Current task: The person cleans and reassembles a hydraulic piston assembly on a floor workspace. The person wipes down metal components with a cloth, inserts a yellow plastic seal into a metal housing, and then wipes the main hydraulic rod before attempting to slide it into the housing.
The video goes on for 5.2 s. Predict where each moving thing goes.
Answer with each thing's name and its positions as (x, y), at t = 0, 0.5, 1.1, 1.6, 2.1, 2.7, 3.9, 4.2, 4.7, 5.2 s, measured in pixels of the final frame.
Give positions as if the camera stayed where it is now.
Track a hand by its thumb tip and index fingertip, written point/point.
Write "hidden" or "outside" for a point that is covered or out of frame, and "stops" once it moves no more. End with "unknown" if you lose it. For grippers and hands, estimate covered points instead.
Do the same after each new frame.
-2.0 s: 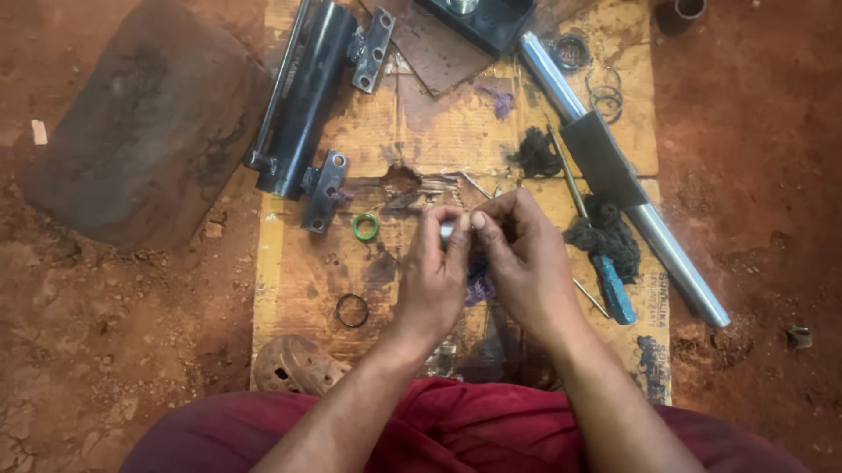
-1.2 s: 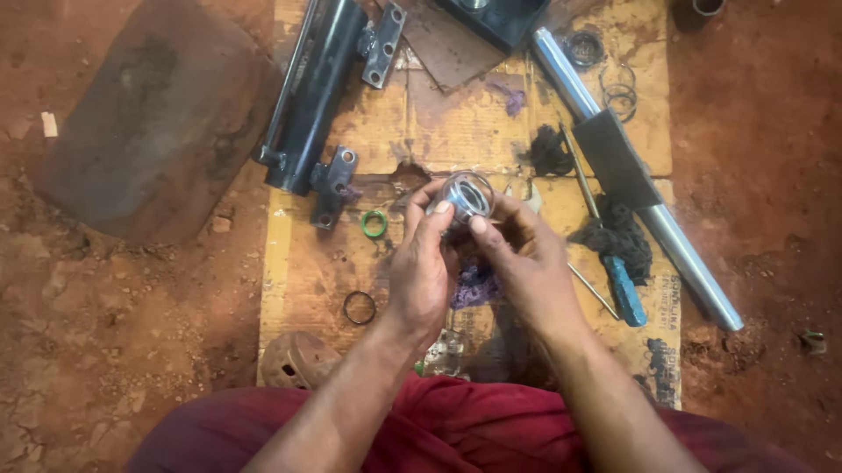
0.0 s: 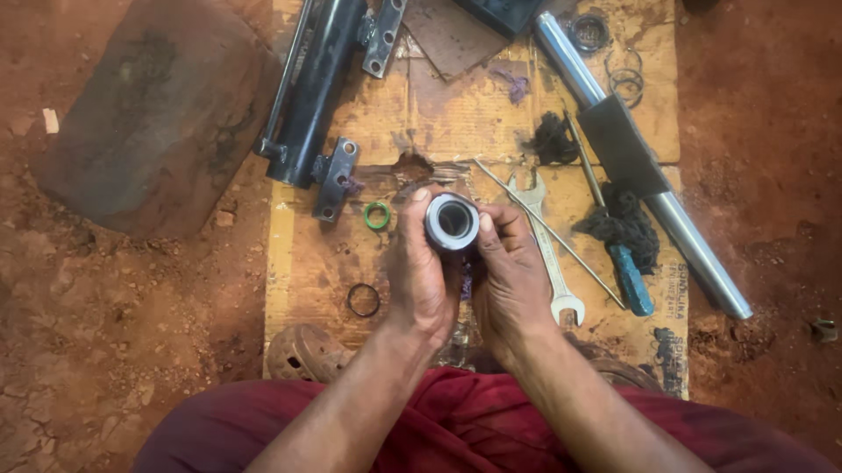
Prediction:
threaded metal housing with yellow seal: (451, 222) (450, 218) (486, 218) (496, 218) (503, 224) (498, 225) (500, 221) (499, 221) (498, 231) (508, 243)
left hand: (415, 192)/(444, 197) (411, 182)/(441, 175) (469, 211)/(483, 194) (489, 252)/(487, 195) (494, 262)/(497, 212) (494, 264)/(494, 213) (497, 258)/(489, 195) (496, 258)/(486, 195) (494, 269)/(489, 206) (501, 280)/(497, 228)
right hand: (488, 220)/(482, 212) (461, 235)/(460, 189) (475, 258)/(497, 182) (496, 251)/(507, 187) (514, 250)/(517, 191) (526, 234)/(520, 186) (517, 241)/(521, 184) (511, 246)/(508, 188) (519, 239)/(520, 212) (527, 218)/(515, 197)

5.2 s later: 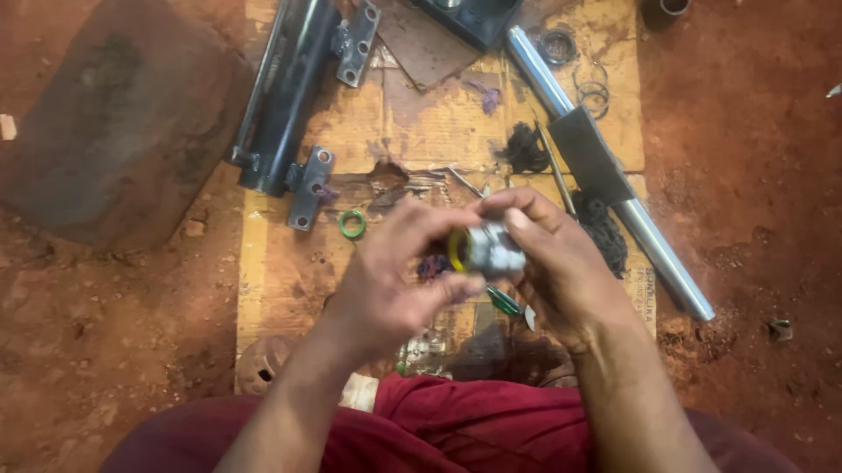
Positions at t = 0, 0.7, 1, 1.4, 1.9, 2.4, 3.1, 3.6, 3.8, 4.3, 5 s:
threaded metal housing with yellow seal: (485, 250) (467, 242) (475, 284) (469, 279) (488, 310) (462, 277) (480, 270) (477, 254) (489, 272) (475, 247) (468, 254)
left hand: (480, 286)/(475, 235) (458, 268)/(459, 213) (480, 325)/(490, 286) (443, 226)/(452, 244) (476, 270)/(472, 267) (440, 237)/(446, 243) (457, 239)/(457, 250) (446, 223)/(455, 228) (475, 250)/(460, 258) (447, 221)/(456, 230) (427, 223)/(438, 244)
right hand: (504, 225)/(492, 205) (474, 271)/(487, 235) (499, 237)/(481, 238) (445, 315)/(489, 268) (492, 255)/(494, 259) (452, 304)/(482, 250) (474, 268)/(472, 257) (476, 248)/(477, 235) (505, 233)/(470, 260) (476, 245)/(475, 235) (455, 233)/(456, 227)

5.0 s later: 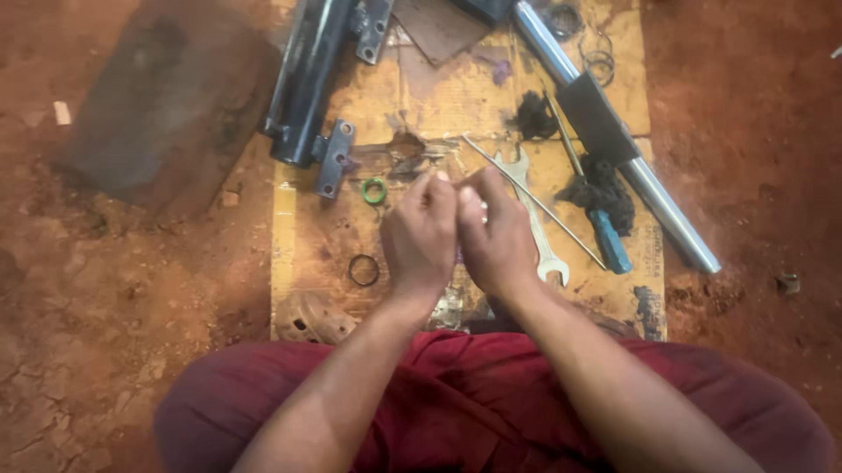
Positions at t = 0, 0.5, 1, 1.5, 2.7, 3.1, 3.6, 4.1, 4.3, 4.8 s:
threaded metal housing with yellow seal: (476, 210) (410, 179) (443, 224) (475, 239) hidden (457, 223) (442, 199) (478, 147) (510, 75) outside
purple cleaning rag: hidden (460, 238) (458, 230) (493, 218) (442, 224) (479, 211) (470, 216) (463, 221) stops
left hand: (438, 182)/(447, 205) (379, 158)/(409, 178) (424, 191)/(432, 197) (448, 197)/(455, 218) (417, 186)/(439, 201) (438, 186)/(429, 203) (421, 159)/(432, 188) (434, 143)/(413, 146) (460, 159)/(439, 151) (485, 185)/(473, 173)
right hand: (464, 188)/(464, 187) (467, 251)/(466, 215) (440, 248)/(447, 215) (497, 170)/(499, 165) (442, 241)/(456, 189) (475, 182)/(475, 171) (454, 219)/(449, 172) (468, 164)/(482, 128) (501, 92)/(525, 69) (485, 2)/outside

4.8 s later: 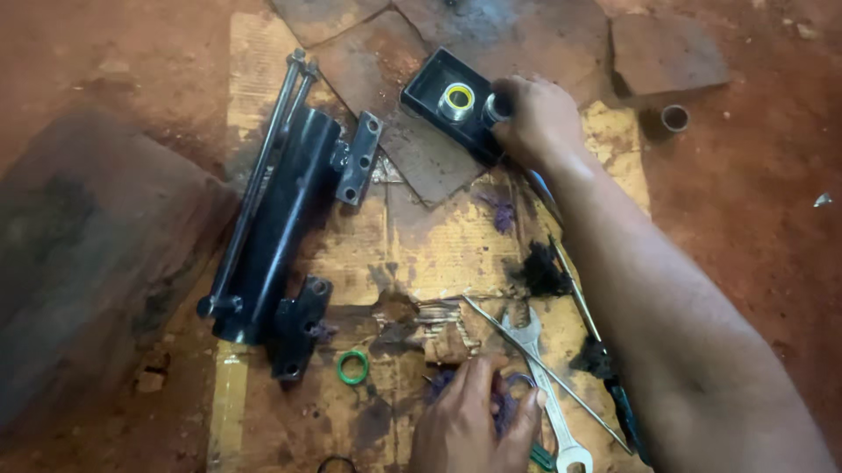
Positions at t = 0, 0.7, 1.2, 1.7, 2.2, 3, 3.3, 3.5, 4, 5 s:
threaded metal housing with yellow seal: (497, 109) (581, 86) stops
purple cleaning rag: (474, 397) (511, 396) (531, 367) (541, 375) (538, 355) (504, 377) (583, 412) outside outside outside
long chrome piston rod: (546, 193) (546, 193) (546, 193) (546, 193) (681, 253) (666, 239) (641, 243) (544, 293) (463, 327) (400, 314)
left hand: (533, 395)/(509, 361) (529, 380)/(501, 363) (532, 366)/(514, 348) (559, 434)/(530, 413) (561, 428)/(544, 359) (537, 433)/(541, 378) outside/(630, 441) outside unknown
right hand: (507, 124)/(498, 86) outside outside outside (732, 324)/(740, 290) (730, 335)/(750, 325) (742, 468)/(737, 425) outside outside outside

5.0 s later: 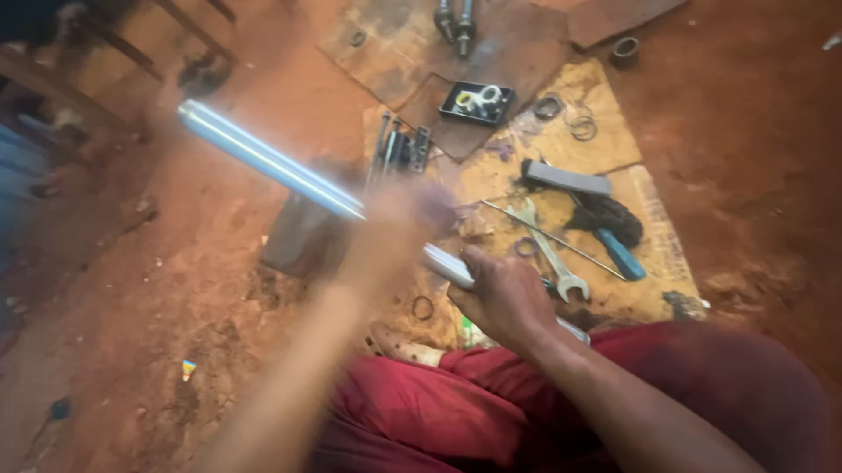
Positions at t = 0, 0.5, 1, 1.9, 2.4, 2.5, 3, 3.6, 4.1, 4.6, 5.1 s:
purple cleaning rag: (424, 210) (428, 274) (405, 299) (303, 289) (94, 251) (217, 265) (244, 271) (229, 264) (268, 265) (289, 268) (300, 265)
long chrome piston rod: (401, 239) (392, 257) (389, 274) (400, 292) (411, 280) (401, 287) (428, 319) (403, 324) (399, 314) (393, 301) (378, 287)
left hand: (437, 211)/(445, 194) (423, 289)/(415, 258) (404, 312)/(424, 272) (305, 277)/(296, 273) (76, 218)/(130, 224) (152, 246)/(221, 233) (161, 267)/(227, 244) (180, 239)/(223, 248) (207, 271)/(248, 237) (246, 262)/(279, 243) (263, 267)/(290, 247)
right hand: (457, 290)/(466, 270) (449, 306)/(465, 285) (447, 312)/(458, 285) (451, 311)/(464, 298) (446, 307)/(451, 279) (433, 319)/(437, 302) (440, 337)/(440, 319) (423, 331)/(427, 280) (436, 358)/(428, 313) (403, 370)/(383, 318) (357, 310)/(329, 284)

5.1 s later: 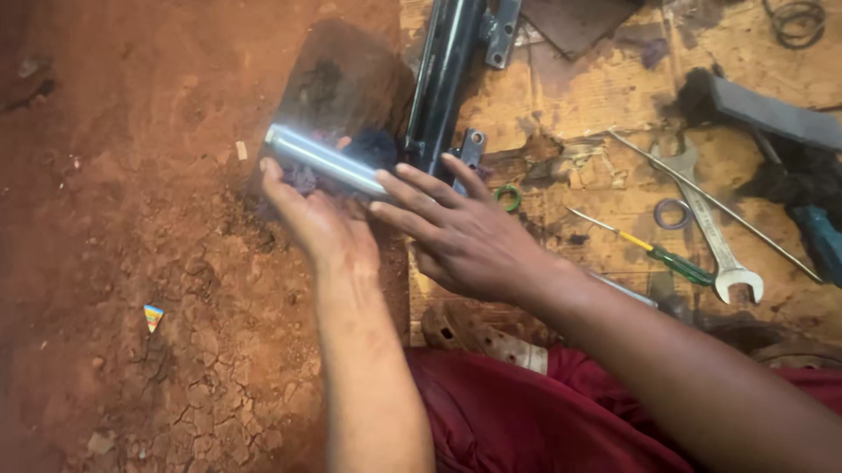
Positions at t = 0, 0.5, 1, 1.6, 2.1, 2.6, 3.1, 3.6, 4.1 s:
purple cleaning rag: (322, 167) (318, 174) (314, 177) (268, 209) (260, 196) (374, 181) (463, 255) (442, 245) (414, 234)
long chrome piston rod: (454, 213) (461, 223) (457, 228) (392, 190) (386, 221) (401, 243) (445, 257) (451, 251) (452, 238)
left hand: (264, 170)/(301, 135) (260, 170)/(298, 138) (253, 176)/(289, 146) (243, 192)/(293, 120) (160, 186)/(274, 121) (201, 161)/(282, 131) (191, 163)/(245, 97) (204, 157)/(246, 128) (213, 157)/(259, 135)
right hand: (419, 244)/(376, 203) (448, 275)/(420, 227) (441, 285)/(416, 234) (280, 184)/(291, 137) (306, 234)/(308, 168) (360, 193)/(362, 162) (432, 258)/(462, 224) (415, 255)/(418, 211) (397, 238)/(402, 201)

